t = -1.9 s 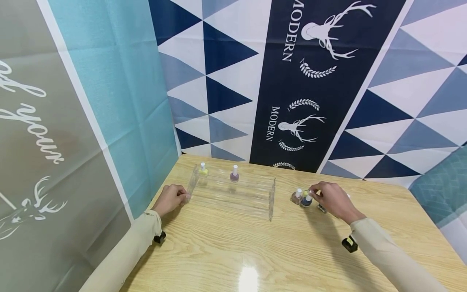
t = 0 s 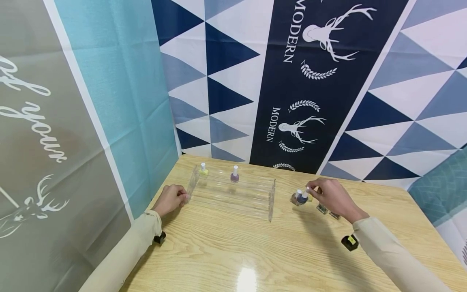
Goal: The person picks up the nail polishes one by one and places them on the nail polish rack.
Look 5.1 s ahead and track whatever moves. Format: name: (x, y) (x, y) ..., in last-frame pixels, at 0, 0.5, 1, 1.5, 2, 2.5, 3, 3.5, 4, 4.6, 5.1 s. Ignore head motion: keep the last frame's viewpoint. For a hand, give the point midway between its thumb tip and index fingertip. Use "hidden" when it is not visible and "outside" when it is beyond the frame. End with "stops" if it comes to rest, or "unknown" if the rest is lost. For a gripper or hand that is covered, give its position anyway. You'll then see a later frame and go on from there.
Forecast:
dark blue nail polish bottle: (304, 197) (301, 193) (296, 189) (294, 187) (291, 184) (287, 180) (281, 178) (275, 178) (270, 178) (266, 179) (264, 180)
right hand: (315, 190) (313, 186) (308, 182) (306, 179) (303, 176) (298, 172) (293, 170) (286, 169) (281, 169) (276, 170) (274, 172)

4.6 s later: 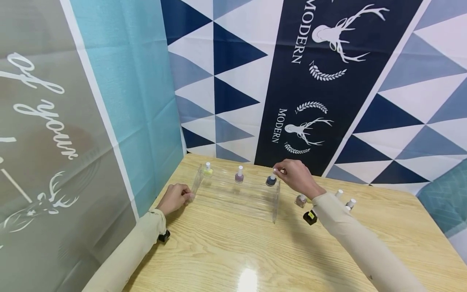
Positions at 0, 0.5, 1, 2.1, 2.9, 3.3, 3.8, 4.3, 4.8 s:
right hand: (281, 172) (279, 173) (277, 174) (289, 174) (324, 185) (340, 192) (355, 204) (355, 210) (354, 211)

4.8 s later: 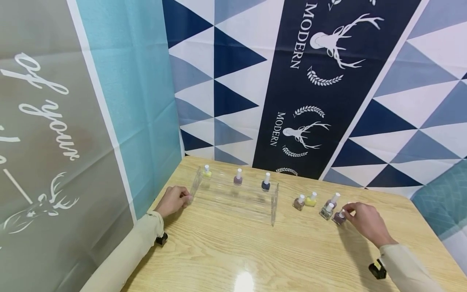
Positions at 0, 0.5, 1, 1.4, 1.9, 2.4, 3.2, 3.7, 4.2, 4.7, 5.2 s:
dark mauve nail polish bottle: (340, 217) (341, 217) (342, 217) (341, 218) (336, 217) (331, 215) (322, 212) (317, 210) (314, 210) (310, 207) (306, 204)
right hand: (351, 213) (351, 214) (352, 214) (352, 214) (348, 212) (343, 211) (334, 208) (330, 206) (326, 205) (321, 202) (317, 200)

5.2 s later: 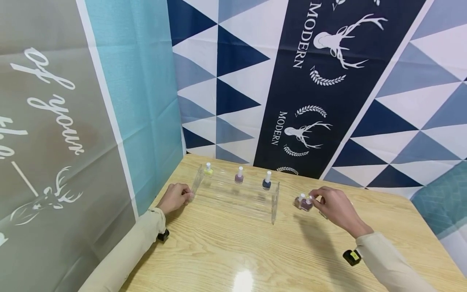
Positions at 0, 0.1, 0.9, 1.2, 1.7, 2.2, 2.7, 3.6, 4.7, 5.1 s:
dark mauve nail polish bottle: (306, 204) (305, 203) (295, 198) (292, 197) (285, 194) (275, 192) (268, 190) (252, 184) (235, 180) (230, 181)
right hand: (318, 200) (316, 199) (307, 195) (303, 193) (296, 190) (286, 188) (279, 185) (262, 180) (244, 176) (240, 176)

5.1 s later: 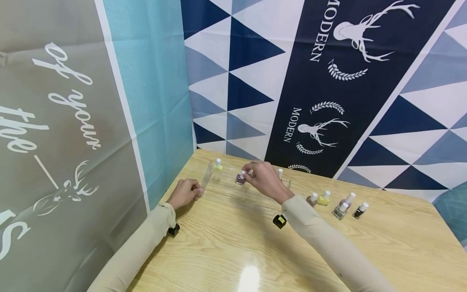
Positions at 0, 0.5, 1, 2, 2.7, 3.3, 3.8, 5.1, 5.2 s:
dark mauve nail polish bottle: (241, 178) (236, 177) (231, 176) (219, 177) (217, 177) (215, 178) stops
right hand: (251, 174) (246, 173) (240, 172) (227, 172) (224, 172) (222, 173) (222, 176) (250, 174) (254, 174)

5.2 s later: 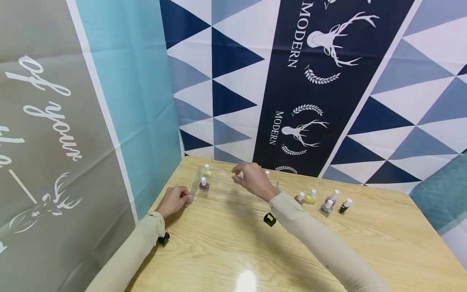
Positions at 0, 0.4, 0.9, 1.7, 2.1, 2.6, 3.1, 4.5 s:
right hand: (240, 175) (254, 175) (279, 181) (318, 187) (334, 191) (353, 197) stops

